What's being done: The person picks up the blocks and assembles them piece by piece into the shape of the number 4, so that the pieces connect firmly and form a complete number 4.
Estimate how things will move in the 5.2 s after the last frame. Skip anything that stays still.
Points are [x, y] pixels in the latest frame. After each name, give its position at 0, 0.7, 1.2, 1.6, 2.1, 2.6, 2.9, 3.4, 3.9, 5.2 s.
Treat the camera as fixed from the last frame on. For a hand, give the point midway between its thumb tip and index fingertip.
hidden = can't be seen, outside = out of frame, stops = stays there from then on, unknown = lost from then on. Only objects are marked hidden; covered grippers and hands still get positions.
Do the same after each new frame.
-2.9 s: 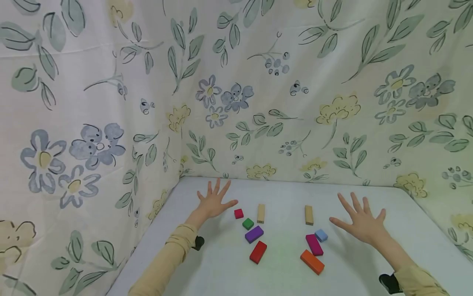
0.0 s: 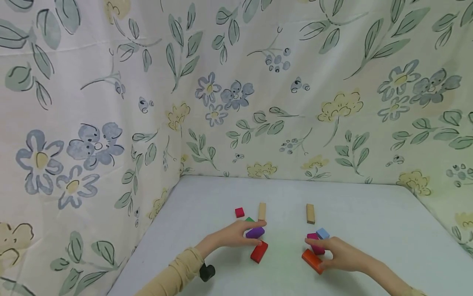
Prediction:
long red block: [259, 252] [259, 252] [259, 252] [259, 252] [259, 252] [260, 253] [259, 253] [259, 253] [264, 248] [284, 241]
left hand: [265, 235] [261, 249] [259, 251] [259, 251] [258, 251] [257, 254] [257, 254] [258, 255] [262, 249] [283, 243]
right hand: [310, 256] [310, 264] [311, 265] [311, 264] [311, 265] [308, 267] [308, 267] [306, 267] [306, 265] [307, 263]

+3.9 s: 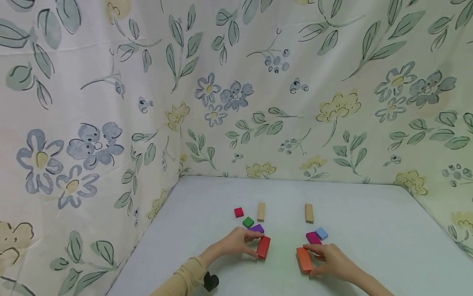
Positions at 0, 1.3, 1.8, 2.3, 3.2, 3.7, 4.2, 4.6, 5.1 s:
long red block: [263, 247] [283, 240] [283, 246] stops
long orange block: [304, 260] [305, 259] [305, 259] [304, 260] [303, 261] [299, 263] [297, 265] [292, 266] [289, 266]
left hand: [262, 249] [282, 242] [282, 247] [283, 248] [287, 253] stops
right hand: [305, 264] [306, 262] [305, 262] [305, 262] [304, 263] [299, 265] [297, 266] [293, 269] [289, 269]

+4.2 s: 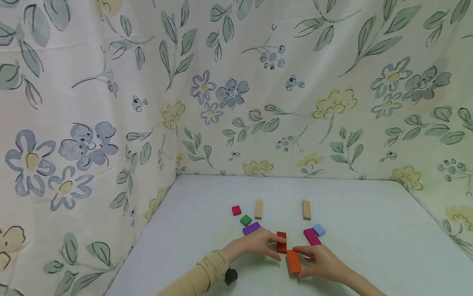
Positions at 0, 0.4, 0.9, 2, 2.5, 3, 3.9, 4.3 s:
long orange block: [294, 262] [289, 263] [286, 263] [282, 264] stops
right hand: [294, 263] [290, 266] [286, 266] [286, 269] [286, 269] [290, 257] [323, 227] [327, 226]

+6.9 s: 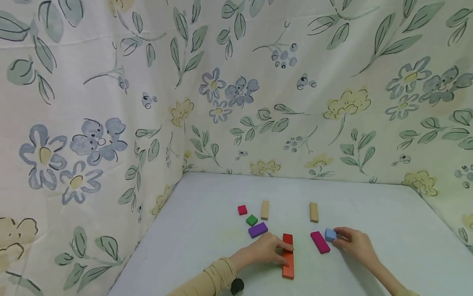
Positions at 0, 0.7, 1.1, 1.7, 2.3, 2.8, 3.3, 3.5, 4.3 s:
small light blue block: [330, 235] [333, 226] [328, 223] [312, 220] [300, 218] [293, 219] [288, 225] [288, 227] [287, 229]
right hand: [335, 239] [338, 230] [333, 228] [317, 223] [304, 222] [297, 223] [292, 227] [291, 230] [292, 233]

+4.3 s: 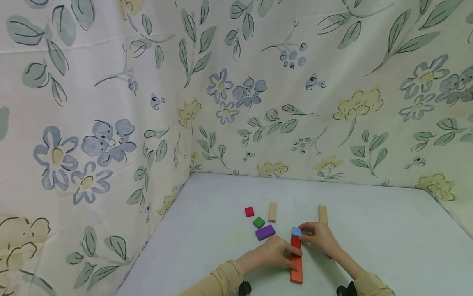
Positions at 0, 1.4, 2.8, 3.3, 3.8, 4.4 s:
right hand: [300, 237] [299, 237] [311, 232] [324, 232] [334, 238] [332, 250]

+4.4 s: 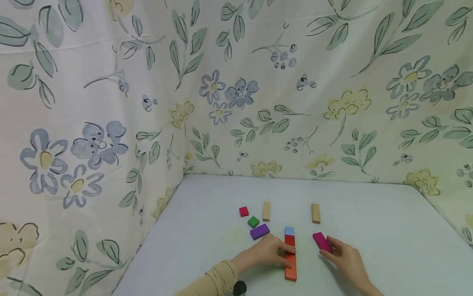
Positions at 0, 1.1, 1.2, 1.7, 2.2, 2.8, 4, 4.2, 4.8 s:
long magenta block: [322, 243] [322, 243] [322, 243] [323, 243] [324, 243] [324, 239] [319, 224] [316, 223] [310, 222]
right hand: [324, 247] [325, 249] [325, 249] [327, 249] [327, 248] [329, 243] [324, 226] [321, 224] [315, 223]

